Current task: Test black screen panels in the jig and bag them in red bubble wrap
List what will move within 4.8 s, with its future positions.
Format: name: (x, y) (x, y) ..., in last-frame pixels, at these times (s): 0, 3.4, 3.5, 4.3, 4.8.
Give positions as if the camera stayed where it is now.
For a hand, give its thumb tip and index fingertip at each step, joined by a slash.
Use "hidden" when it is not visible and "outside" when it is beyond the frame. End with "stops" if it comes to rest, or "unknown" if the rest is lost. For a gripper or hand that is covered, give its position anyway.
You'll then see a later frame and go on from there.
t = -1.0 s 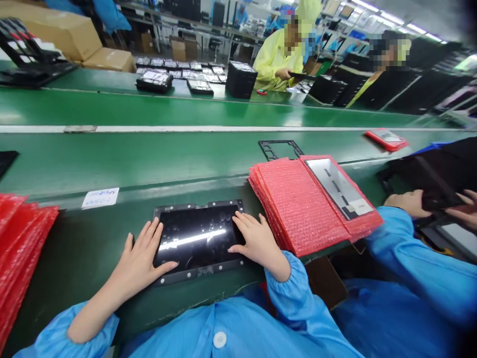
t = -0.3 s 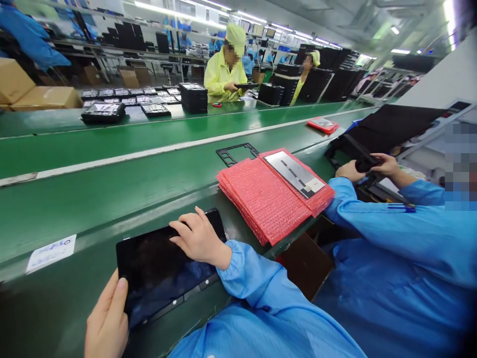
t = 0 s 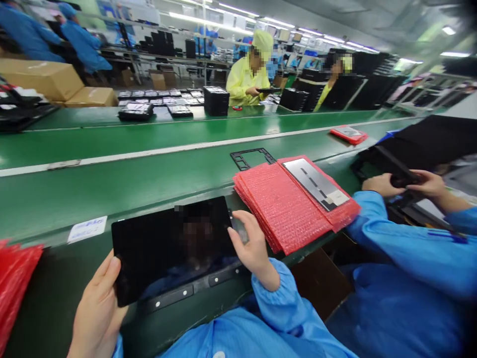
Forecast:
black screen panel: (175, 249) (76, 196) stops
black screen panel with silver back: (316, 183) (198, 272) (186, 242) (189, 235) (192, 239)
black plastic frame: (253, 158) (253, 158) (253, 158) (253, 158) (201, 170)
left hand: (124, 260)/(120, 245) (143, 260)/(155, 234) (141, 252)/(150, 239) (160, 186)/(168, 197) (188, 170)/(179, 166)
right hand: (230, 230)/(229, 217) (244, 239)/(235, 247) (244, 229)/(229, 259) (225, 228)/(221, 219) (231, 226)/(227, 220)

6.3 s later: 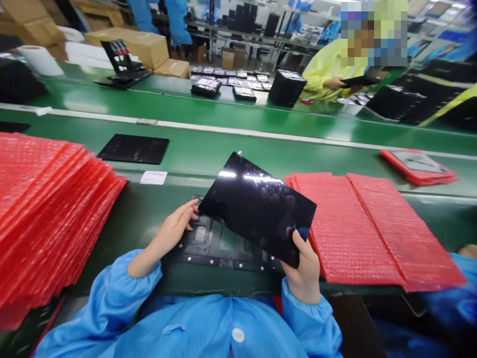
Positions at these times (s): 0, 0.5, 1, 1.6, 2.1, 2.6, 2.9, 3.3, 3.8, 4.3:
black screen panel with silver back: (258, 207) (227, 233) (227, 232) (227, 232) (227, 232) (228, 228) (229, 230) (231, 231) (228, 234) (228, 224)
left hand: (194, 207)/(200, 200) (199, 220)/(197, 205) (198, 221)/(196, 209) (199, 222)/(197, 208) (198, 223)/(196, 212) (196, 221)/(195, 211) (198, 238)/(197, 211) (202, 236)/(194, 210) (196, 225)/(196, 204) (178, 206)/(183, 197)
right hand: (292, 230)/(291, 215) (257, 237)/(272, 218) (256, 238)/(269, 219) (256, 238)/(270, 219) (256, 235)/(267, 220) (256, 236)/(258, 221) (255, 248)/(258, 221) (244, 232)/(250, 213) (229, 210)/(230, 198) (275, 231)/(286, 211)

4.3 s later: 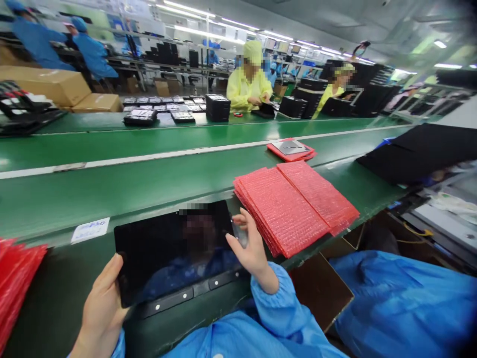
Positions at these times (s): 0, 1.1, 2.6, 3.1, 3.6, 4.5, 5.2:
black screen panel with silver back: (179, 251) (177, 247) (101, 188) stops
left hand: (124, 255)/(132, 241) (149, 272)/(156, 256) (215, 210)/(213, 198) stops
right hand: (230, 236)/(235, 214) (227, 231)/(225, 222) (224, 236)/(219, 228) stops

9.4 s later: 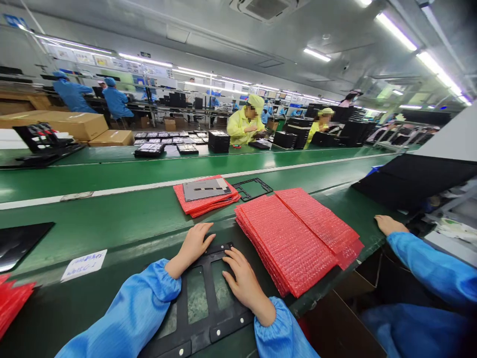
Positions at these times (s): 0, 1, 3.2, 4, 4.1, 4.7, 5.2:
black screen panel with silver back: (206, 188) (206, 188) (148, 201) (150, 208) (147, 208) (166, 209) (274, 203)
bunch of red bubble wrap bags: (206, 197) (206, 197) (145, 213) (141, 199) (139, 198) (165, 205) (269, 213)
left hand: (216, 234)/(216, 226) outside (104, 216)/(108, 209) (104, 214)/(105, 212) (104, 214)/(104, 212) (141, 201)/(150, 201) (193, 178)/(198, 179)
right hand: (227, 272)/(222, 260) (225, 272)/(221, 259) (159, 201)/(162, 199) (154, 214)/(155, 202) (152, 216)/(153, 206) (165, 218)/(181, 189) (310, 229)/(301, 218)

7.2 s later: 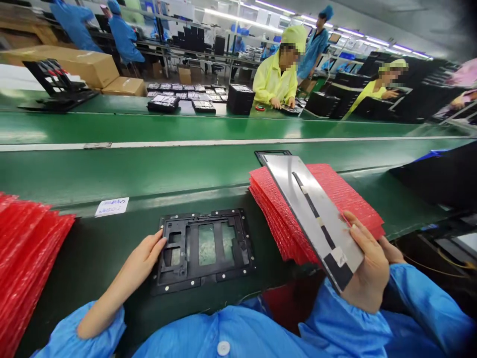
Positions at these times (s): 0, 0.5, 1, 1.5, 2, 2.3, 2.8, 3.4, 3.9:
black screen panel with silver back: (312, 216) (205, 283) (206, 245) (208, 246) (208, 244) (210, 245) (206, 245) stops
left hand: (167, 238)/(164, 227) (149, 257)/(158, 224) (170, 238)/(176, 225) (172, 245)/(169, 233) (172, 245)/(170, 234) (171, 248)/(167, 234) (169, 247)/(168, 235) (178, 268)/(169, 235) (178, 256)/(165, 233)
right hand: (349, 231)/(347, 221) (238, 251)/(229, 260) (235, 239)/(243, 220) (234, 242)/(243, 224) (235, 242)/(244, 223) (235, 244)/(244, 227) (233, 243)/(240, 226) (235, 254)/(235, 228) (201, 233)/(202, 221)

